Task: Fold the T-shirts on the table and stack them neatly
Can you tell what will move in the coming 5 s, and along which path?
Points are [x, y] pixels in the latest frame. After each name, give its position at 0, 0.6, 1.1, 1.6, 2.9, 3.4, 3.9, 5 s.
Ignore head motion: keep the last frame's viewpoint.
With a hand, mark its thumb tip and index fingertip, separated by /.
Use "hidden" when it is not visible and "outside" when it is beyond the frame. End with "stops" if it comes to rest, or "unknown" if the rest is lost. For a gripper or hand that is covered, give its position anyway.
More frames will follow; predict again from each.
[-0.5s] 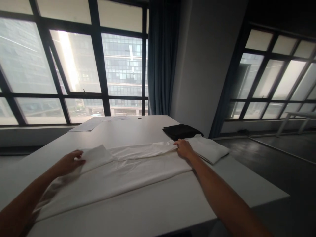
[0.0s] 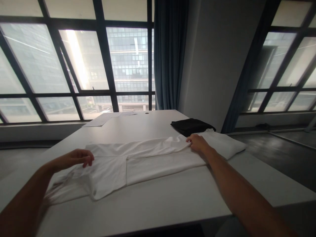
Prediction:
white T-shirt: [128, 165] [137, 164] [137, 163] [138, 161] [153, 153] [157, 155] [146, 155] [136, 163]
left hand: [91, 159]/[92, 164] [94, 155]/[92, 153] [93, 143]/[90, 144] unknown
right hand: [192, 145]/[187, 143] [190, 143]/[187, 143] [185, 143]/[184, 140] [182, 140]/[183, 139] [177, 147]/[179, 143] [175, 146]/[177, 144] [161, 154]/[161, 150] [161, 157]/[154, 157]

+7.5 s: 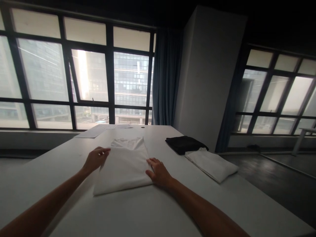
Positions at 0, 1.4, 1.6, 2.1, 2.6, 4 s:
left hand: [109, 153]/[110, 151] [99, 187]/[105, 182] [107, 177]/[108, 179] [109, 182]/[110, 187] [110, 155]/[109, 153] [115, 148]/[114, 144]
right hand: [147, 171]/[146, 161] [154, 172]/[148, 172] [153, 168]/[149, 171] [163, 170]/[160, 173] [146, 160]/[149, 153] [143, 149]/[146, 144]

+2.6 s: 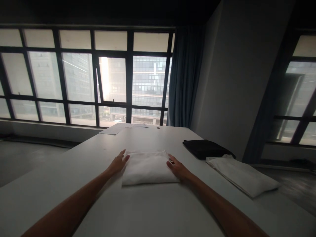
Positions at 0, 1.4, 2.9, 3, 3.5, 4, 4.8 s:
white T-shirt: [148, 169] [149, 165] [153, 161] [158, 161] [179, 134] [207, 142] [209, 147]
left hand: [132, 152]/[129, 150] [135, 146]/[134, 142] [143, 175]/[144, 166] [143, 176]/[144, 167] [141, 181]/[145, 170] [142, 180]/[145, 170] [149, 173]/[147, 165]
right hand: [165, 160]/[167, 154] [161, 150]/[164, 145] [171, 153]/[173, 150] [173, 149]/[175, 146] [188, 120]/[189, 118] [196, 147]/[200, 147] [159, 171]/[163, 165]

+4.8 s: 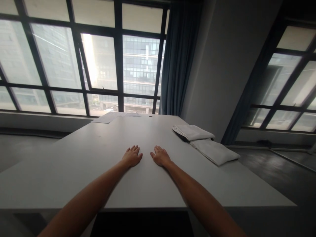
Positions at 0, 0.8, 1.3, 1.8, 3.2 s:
white T-shirt: [215, 151] [215, 151] [221, 150] [142, 156] [145, 144]
left hand: [142, 154]/[140, 149] [134, 150]/[130, 154] [133, 150]/[127, 156] unknown
right hand: [151, 153]/[154, 147] [183, 141]/[185, 142] [208, 139]/[209, 137] [154, 155]/[155, 152] [187, 138]/[187, 136]

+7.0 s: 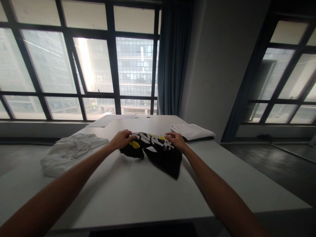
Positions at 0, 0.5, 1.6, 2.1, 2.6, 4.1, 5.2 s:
white T-shirt: [194, 132] [194, 132] [192, 130] [189, 126] [145, 140] [149, 157] [93, 143]
black T-shirt with yellow and white print: [153, 150] [104, 131] [80, 144] stops
plain black T-shirt: [202, 139] [202, 139] [202, 139] [202, 139] [202, 139] [202, 139] [192, 132]
left hand: [135, 136]/[133, 139] [93, 101]/[93, 106] [103, 147]/[102, 146] [103, 148]/[102, 146] [133, 155]/[133, 146] [135, 158]/[133, 150] [97, 128]/[94, 127]
right hand: [165, 137]/[165, 136] [167, 146]/[168, 145] [190, 138]/[189, 138] [194, 122]/[193, 124] [154, 120]/[156, 123] [160, 152]/[161, 143] [182, 142]/[184, 139]

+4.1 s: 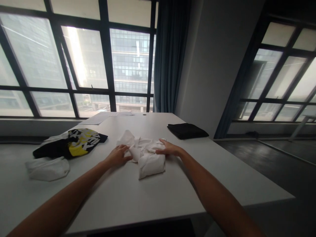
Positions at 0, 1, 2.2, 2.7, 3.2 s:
white T-shirt: [146, 155] [86, 142] [74, 140] stops
plain black T-shirt: [188, 130] [189, 129] [173, 132] [149, 174] [148, 153]
left hand: [131, 156]/[130, 148] [90, 126]/[87, 125] [135, 148]/[133, 138] [122, 133]/[122, 134] [116, 139]/[115, 138]
right hand: [157, 150]/[158, 141] [178, 139]/[180, 136] [160, 130]/[157, 122] [157, 150]/[156, 141] [168, 141]/[167, 140]

